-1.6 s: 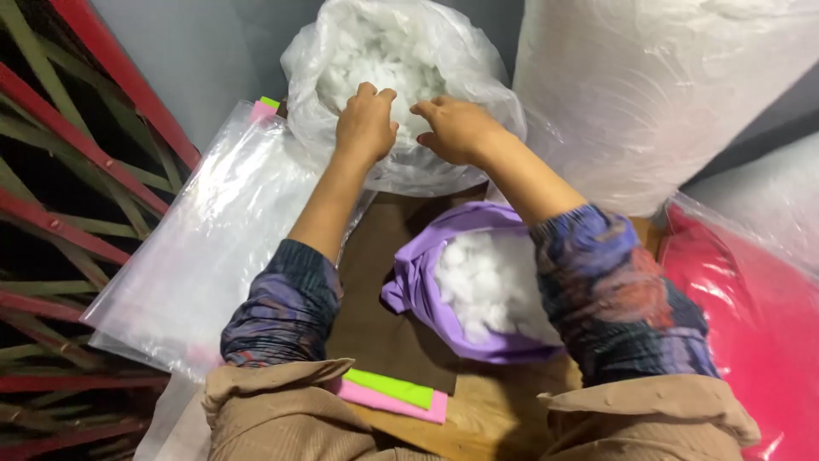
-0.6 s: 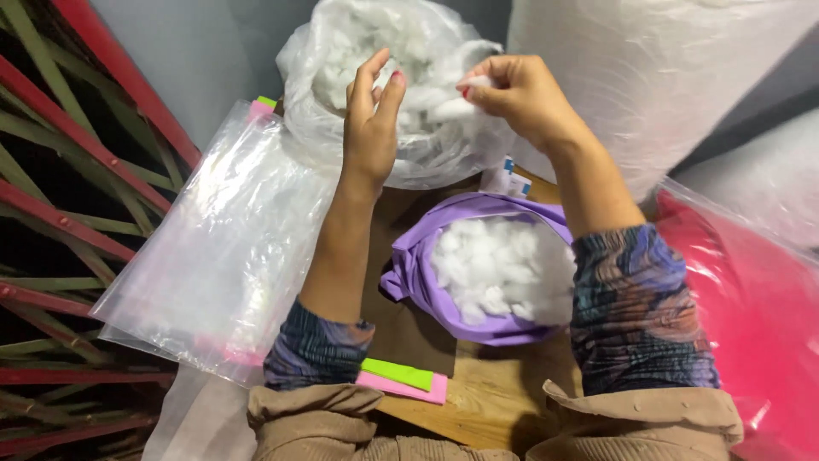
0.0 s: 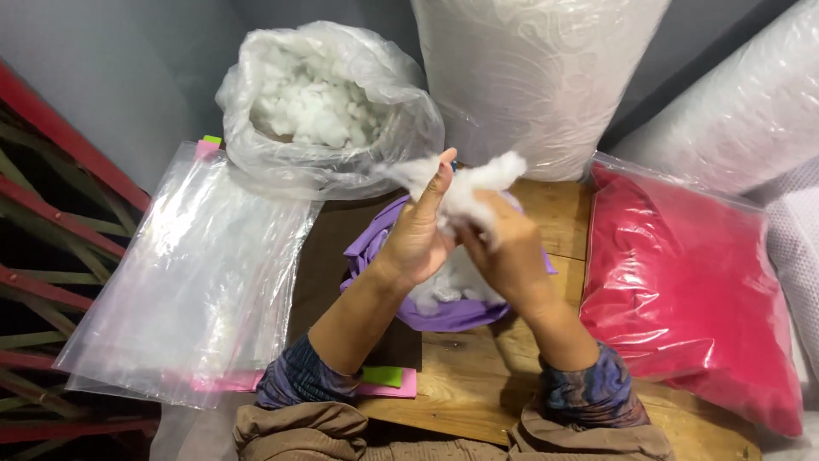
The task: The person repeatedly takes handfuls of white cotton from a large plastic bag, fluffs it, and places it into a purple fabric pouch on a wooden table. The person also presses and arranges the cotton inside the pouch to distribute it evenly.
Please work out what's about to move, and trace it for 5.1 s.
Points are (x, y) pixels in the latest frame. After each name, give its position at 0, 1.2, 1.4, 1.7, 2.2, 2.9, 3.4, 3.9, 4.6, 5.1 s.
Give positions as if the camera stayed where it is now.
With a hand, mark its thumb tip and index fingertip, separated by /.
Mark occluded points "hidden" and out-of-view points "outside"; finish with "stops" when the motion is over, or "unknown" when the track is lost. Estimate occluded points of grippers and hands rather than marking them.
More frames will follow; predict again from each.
handful of white cotton: (458, 190) (457, 210) (449, 193) (435, 186) (435, 185) (415, 178) (411, 175) (436, 199) (449, 211) (458, 208)
left hand: (447, 165)/(450, 152) (489, 199)/(484, 190) (462, 188)/(459, 174) (449, 178)/(444, 164) (445, 174)/(443, 174) (446, 174)/(419, 177) (428, 178)/(411, 180) (444, 210)/(436, 181) (444, 223)/(449, 202) (458, 223)/(460, 177)
right hand: (455, 221)/(461, 212) (481, 209)/(480, 195) (499, 206)/(504, 174) (453, 231)/(461, 199) (446, 247)/(439, 220) (500, 229)/(500, 228) (449, 255)/(445, 234) (489, 264)/(476, 232) (571, 228)/(571, 215) (463, 242)/(481, 188)

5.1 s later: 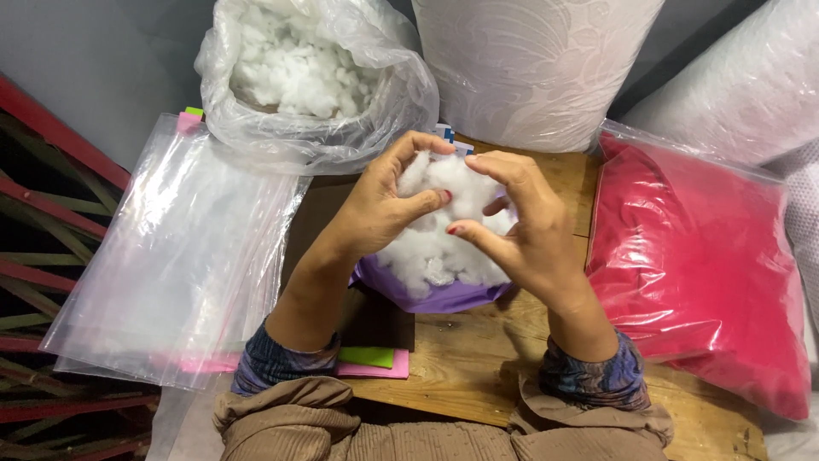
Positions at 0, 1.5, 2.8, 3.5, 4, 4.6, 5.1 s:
handful of white cotton: (448, 182) (469, 196) (451, 200) (447, 214) (423, 199) (436, 212) (438, 175)
left hand: (448, 198)/(451, 146) (476, 238)/(474, 149) (449, 212)/(451, 202) (429, 222)/(427, 209) (424, 192)/(426, 151) (428, 229)/(457, 126) (438, 191)/(439, 110)
right hand: (453, 219)/(472, 159) (488, 196)/(496, 182) (468, 215)/(474, 202) (465, 242)/(461, 201) (452, 231)/(447, 184) (453, 217)/(439, 195) (530, 195)/(535, 183)

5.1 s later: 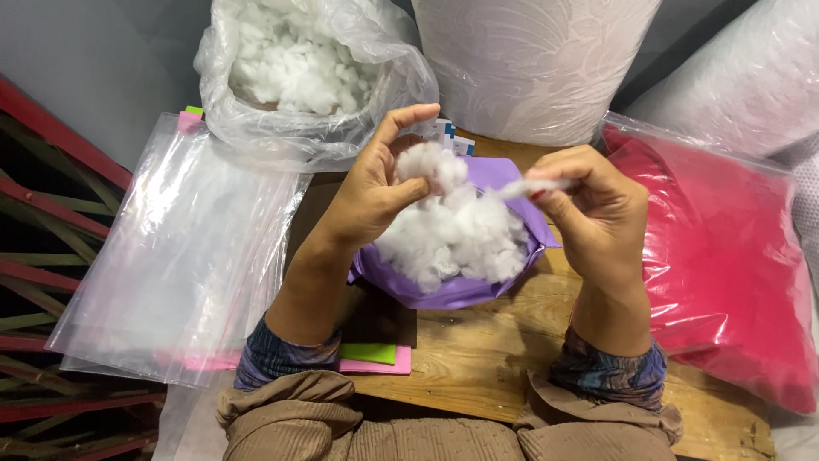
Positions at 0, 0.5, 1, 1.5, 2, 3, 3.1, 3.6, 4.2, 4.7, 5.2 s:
handful of white cotton: (435, 169) (437, 160) (455, 176) (440, 163) (455, 170) (469, 221) (487, 217) (457, 209) hidden hidden hidden
left hand: (436, 185)/(436, 103) (443, 171)/(435, 114) (462, 195)/(452, 159) (443, 170)/(428, 161) (447, 179)/(433, 164) (463, 240)/(477, 171) (444, 234)/(465, 169) (427, 206)/(440, 186) (422, 240)/(410, 201) (436, 212)/(431, 164) (424, 198)/(420, 162)
right hand: (528, 187)/(533, 175) (490, 191)/(493, 183) (475, 196)/(480, 184) (524, 203)/(540, 153) (500, 193)/(506, 187) (472, 240)/(471, 231) (506, 231)/(513, 223) (488, 205)/(474, 189) (451, 223)/(454, 185) (433, 199)/(436, 158) (429, 194)/(430, 161)

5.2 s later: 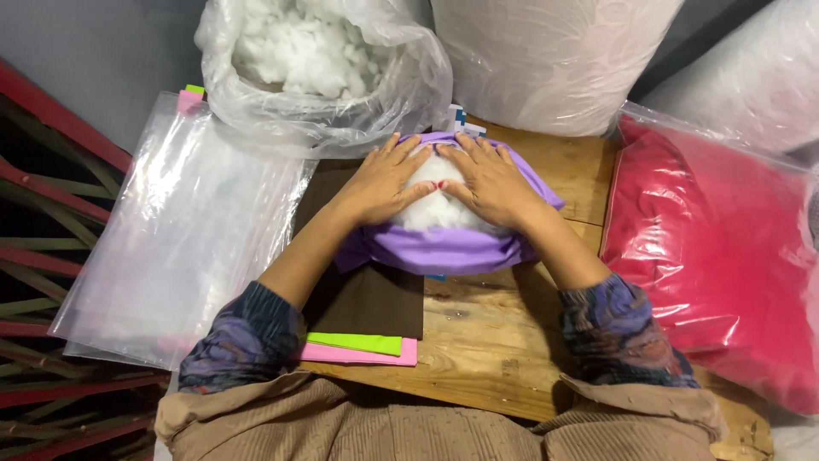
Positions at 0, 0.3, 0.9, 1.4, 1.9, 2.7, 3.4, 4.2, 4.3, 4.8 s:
handful of white cotton: hidden hidden hidden hidden (321, 64) (445, 86) (490, 107) (478, 145) (473, 138) (472, 153)
left hand: (434, 188)/(429, 150) (450, 245)/(454, 159) (435, 227)/(446, 167) (286, 69)/(273, 34) (307, 61)/(304, 68) (431, 80)/(417, 84) (449, 132)/(422, 120) (482, 138)/(466, 111) (481, 131)/(462, 106) (473, 152)/(467, 127)
right hand: (438, 184)/(440, 149) (451, 207)/(456, 157) (444, 221)/(443, 182) (335, 110)/(330, 71) (341, 55)/(331, 56) (441, 101)/(452, 64) (567, 139)/(565, 80) (469, 190)/(479, 180) (463, 192)/(474, 173) (494, 199)/(512, 148)

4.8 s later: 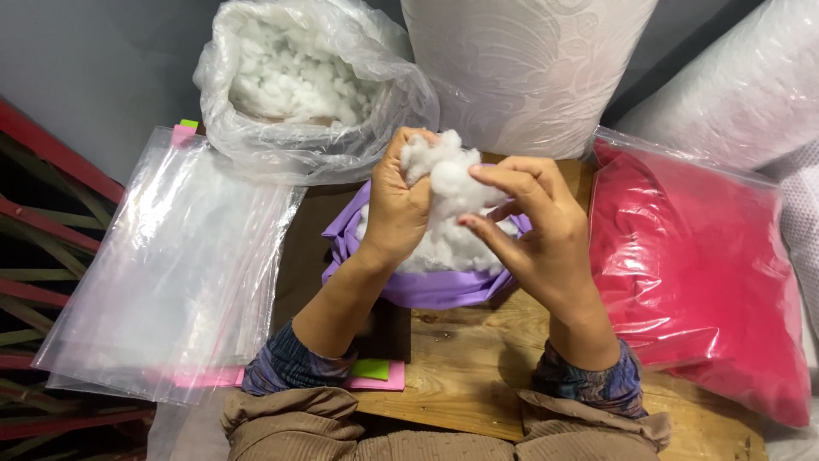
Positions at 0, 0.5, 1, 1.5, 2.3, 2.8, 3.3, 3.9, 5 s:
handful of white cotton: (445, 174) (428, 159) (445, 179) (424, 164) (427, 174) (456, 200) (340, 148) (406, 156) (422, 180)
left hand: (447, 173)/(439, 150) (405, 170)/(408, 150) (454, 187)/(450, 163) (423, 165)/(420, 142) (438, 184)/(435, 168) (460, 222)/(467, 192) (384, 166)/(375, 139) (432, 174)/(430, 158) (434, 170)/(429, 141)
right hand: (465, 216)/(478, 168) (591, 194)/(614, 177) (465, 209)/(464, 182) (550, 181)/(553, 156) (578, 196)/(567, 175) (494, 206)/(495, 199) (479, 199)/(469, 186) (457, 238)/(455, 215) (465, 207)/(463, 201)

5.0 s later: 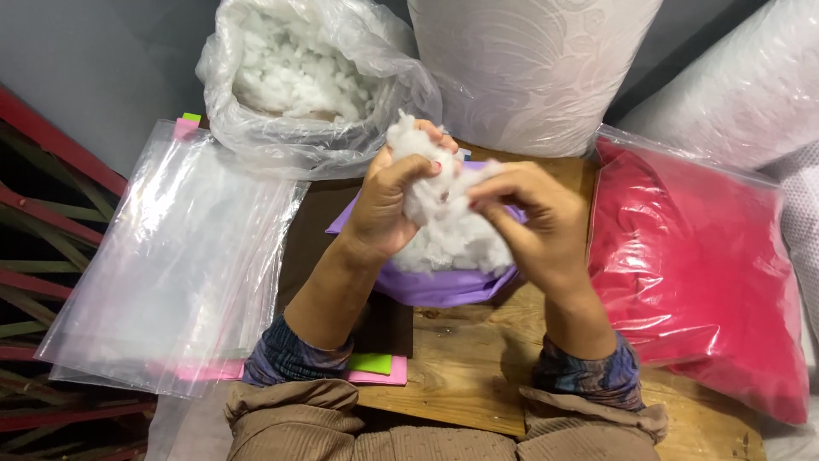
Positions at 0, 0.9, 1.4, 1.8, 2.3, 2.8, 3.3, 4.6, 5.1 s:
handful of white cotton: (429, 173) (384, 147) (412, 162) (441, 165) (443, 164) (453, 185) (403, 165) (432, 161) (443, 173)
left hand: (440, 163)/(436, 135) (382, 136)/(377, 112) (410, 159)/(399, 113) (442, 160)/(434, 128) (478, 178)/(467, 141) (461, 209)/(469, 143) (420, 135)/(413, 121) (438, 171)/(425, 129) (442, 172)/(428, 134)
right hand: (471, 201)/(469, 195) (505, 200)/(510, 186) (456, 205)/(456, 198) (523, 218)/(531, 208) (506, 238)/(506, 227) (476, 208)/(473, 194) (436, 236)/(425, 218) (573, 204)/(594, 174) (497, 201)/(490, 184)

